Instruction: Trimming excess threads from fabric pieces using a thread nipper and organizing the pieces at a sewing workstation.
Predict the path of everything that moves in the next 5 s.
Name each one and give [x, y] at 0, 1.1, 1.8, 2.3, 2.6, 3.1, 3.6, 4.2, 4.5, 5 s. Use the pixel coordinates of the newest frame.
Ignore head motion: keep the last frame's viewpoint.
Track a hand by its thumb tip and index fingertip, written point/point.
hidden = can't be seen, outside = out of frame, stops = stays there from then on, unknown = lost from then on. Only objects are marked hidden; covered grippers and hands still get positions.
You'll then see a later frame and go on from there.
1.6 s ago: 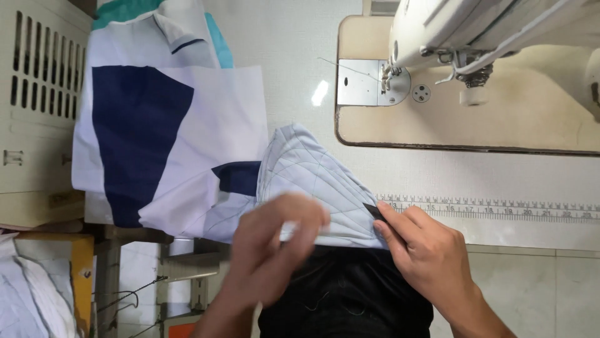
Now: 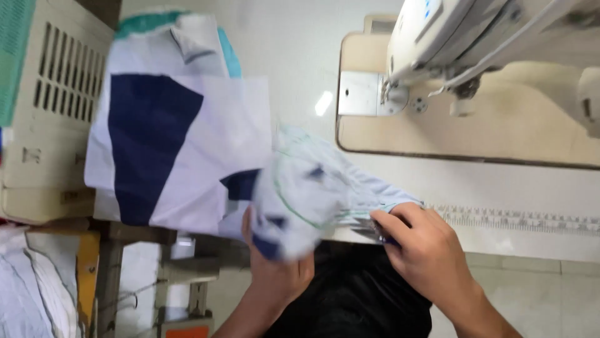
dark thread nipper: [375, 231] [358, 232] [363, 230] [363, 230] [361, 230] [364, 216] [333, 162] [318, 151] [319, 152] [306, 143]
light blue quilted triangular fabric piece: [314, 192] [311, 191] [316, 192] [319, 191] [319, 190] [313, 194] [311, 193] [307, 193] [307, 192] [298, 188]
loop of green thread: hidden [289, 135] [289, 135] [289, 135] [289, 135] hidden hidden hidden hidden [278, 125]
left hand: [297, 236]/[274, 216] [301, 241]/[307, 233] [307, 272]/[307, 279] [254, 127]/[259, 138] [252, 110]/[261, 93] [291, 143]/[296, 137] [293, 137]/[294, 136] [291, 135]/[291, 138] [286, 129]/[289, 130] [274, 117]/[283, 122]
right hand: [397, 230]/[380, 217] [358, 245]/[358, 213] [363, 241]/[360, 215] [361, 243]/[359, 212] [363, 245]/[360, 212] [353, 229]/[354, 192] [320, 166]/[327, 148] [309, 157]/[314, 139] [310, 155]/[311, 142] [293, 151]/[300, 132]

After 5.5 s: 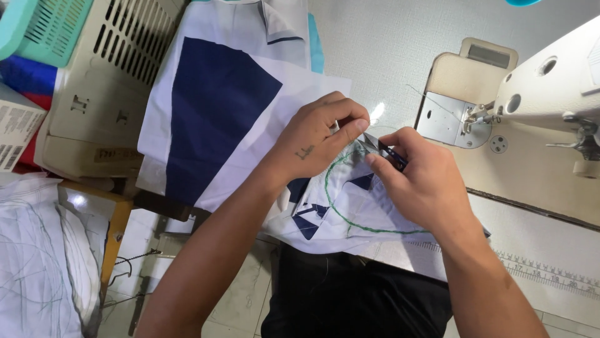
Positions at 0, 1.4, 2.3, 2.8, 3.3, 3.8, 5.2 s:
dark thread nipper: [387, 153] [395, 139] [392, 143] [378, 151] [374, 150] [374, 147] [368, 148]
light blue quilted triangular fabric piece: [364, 200] [369, 196] [367, 196] [363, 195] [362, 194] [360, 192] [357, 190]
loop of green thread: [360, 137] hidden hidden [351, 135] [347, 137] [340, 131] [339, 131]
left hand: [365, 120]/[370, 126] [352, 129]/[350, 133] [349, 138]/[346, 142] [349, 125]/[343, 130] [347, 121]/[342, 127] [338, 129]/[336, 133] [339, 123]/[336, 128]
right hand: [374, 156]/[385, 143] [381, 140]/[391, 125] [377, 147]/[389, 132] [365, 152]/[373, 137] [365, 152]/[368, 140] [363, 150]/[373, 135] [358, 152]/[364, 133]

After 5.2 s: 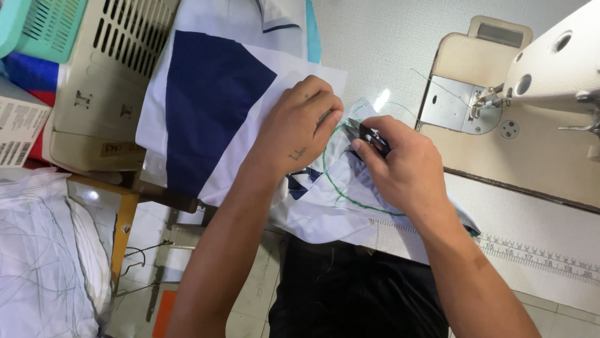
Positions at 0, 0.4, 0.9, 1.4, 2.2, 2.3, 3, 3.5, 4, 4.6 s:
dark thread nipper: [369, 137] [371, 136] [394, 142] [431, 162] [404, 163] [402, 160] [406, 159] [405, 158] [407, 157] [404, 161]
light blue quilted triangular fabric piece: [358, 180] [358, 178] [372, 173] [387, 175] [378, 180] stops
loop of green thread: [339, 120] [326, 113] [307, 104] [288, 94] stops
left hand: [339, 112]/[336, 117] [325, 92]/[326, 98] [330, 99]/[329, 72] [370, 132]/[370, 127] [382, 129]/[378, 132] [381, 130]/[377, 132] [379, 127]/[375, 133] [381, 125]/[377, 130] stops
right hand: [359, 141]/[365, 122] [365, 139]/[367, 125] [385, 144]/[385, 130] [420, 165]/[427, 142] [395, 166]/[400, 148] [390, 162]/[396, 145] [400, 161]/[399, 146] stops

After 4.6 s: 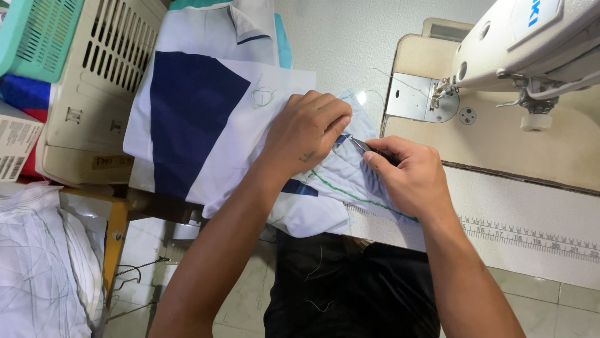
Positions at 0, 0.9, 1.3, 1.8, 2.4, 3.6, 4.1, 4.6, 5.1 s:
dark thread nipper: [375, 152] [394, 137] [388, 137] [387, 139] [432, 161] [415, 237] stops
light blue quilted triangular fabric piece: [352, 171] [348, 161] [348, 161] [348, 161] [348, 161] [352, 157] [350, 160] [354, 158] [349, 168]
bunch of navy and white fabric scraps: [296, 192] [279, 187] [274, 185] [283, 196] [268, 188] stops
left hand: [347, 116]/[346, 121] [247, 139]/[257, 129] [255, 143]/[257, 143] [274, 166]/[278, 152] [403, 306]/[398, 301] [376, 185]/[380, 183] [389, 204]/[397, 211] [400, 200]/[399, 206] [382, 335]/[412, 319]
right hand: [370, 152]/[368, 140] [393, 145]/[394, 127] [389, 147]/[390, 130] [386, 149]/[388, 131] [434, 152]/[425, 139] [410, 247]/[416, 222] stops

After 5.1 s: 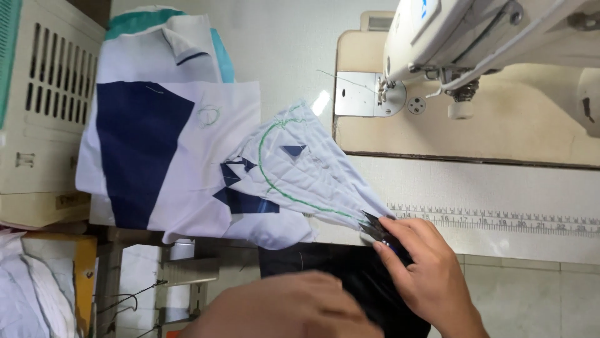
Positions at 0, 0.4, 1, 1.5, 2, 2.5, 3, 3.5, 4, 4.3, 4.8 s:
dark thread nipper: [382, 234] [383, 231] [394, 226] [440, 228] [471, 273] [527, 180] [558, 196] [557, 193] [435, 241] [338, 207] [339, 200]
light blue quilted triangular fabric piece: [309, 171] [329, 176] [322, 173] [316, 177] [384, 247] [399, 179] [410, 184] [407, 182] [410, 182] [408, 184] [400, 178]
bunch of navy and white fabric scraps: [234, 204] [234, 204] [234, 204] [234, 204] [230, 243] [304, 254] [294, 275] [204, 113] [184, 138] stops
left hand: outside/[374, 320] [337, 139]/[324, 151] [299, 173]/[298, 133] [312, 210]/[313, 219] [374, 289]/[361, 231] [310, 265]/[309, 265] [272, 287]/[292, 268] [224, 167]/[207, 121] [323, 157]/[326, 157] [323, 164]/[323, 165] [320, 167]/[319, 174]
right hand: [379, 244]/[382, 219] [378, 241]/[381, 218] [391, 237]/[392, 211] [420, 228]/[424, 215] [438, 262]/[434, 261] [506, 174]/[502, 164] [523, 177]/[522, 173] [529, 181]/[531, 172] [463, 224]/[419, 204] [343, 187]/[322, 193] [337, 174]/[327, 189]

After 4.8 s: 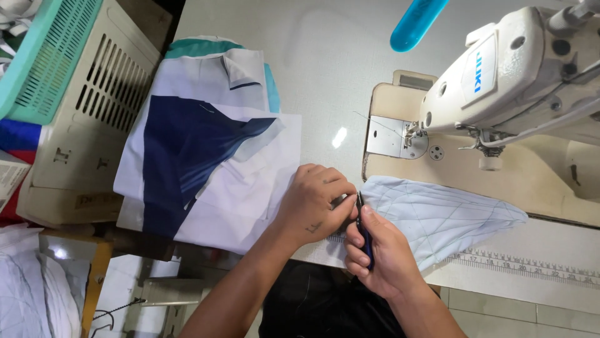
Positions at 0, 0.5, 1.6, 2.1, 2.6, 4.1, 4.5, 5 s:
dark thread nipper: [364, 230] [366, 232] [426, 317] [425, 297] [425, 295] [486, 328] [462, 327] [464, 323]
light blue quilted triangular fabric piece: [429, 216] [432, 216] [475, 223] [473, 221] [470, 220] [451, 216] [428, 219] [426, 216]
left hand: [353, 198]/[351, 204] [350, 197]/[349, 202] [395, 241]/[417, 241] [397, 247]/[413, 243] [394, 247]/[410, 244] [447, 271]/[460, 254] [462, 290]/[467, 250] [462, 290]/[474, 251]
right hand: [364, 206]/[353, 219] [364, 211]/[353, 223] [424, 312]/[405, 289] [429, 295]/[408, 295] [429, 286]/[407, 295] [495, 324]/[472, 323] [472, 315]/[444, 318] [474, 305]/[448, 311]

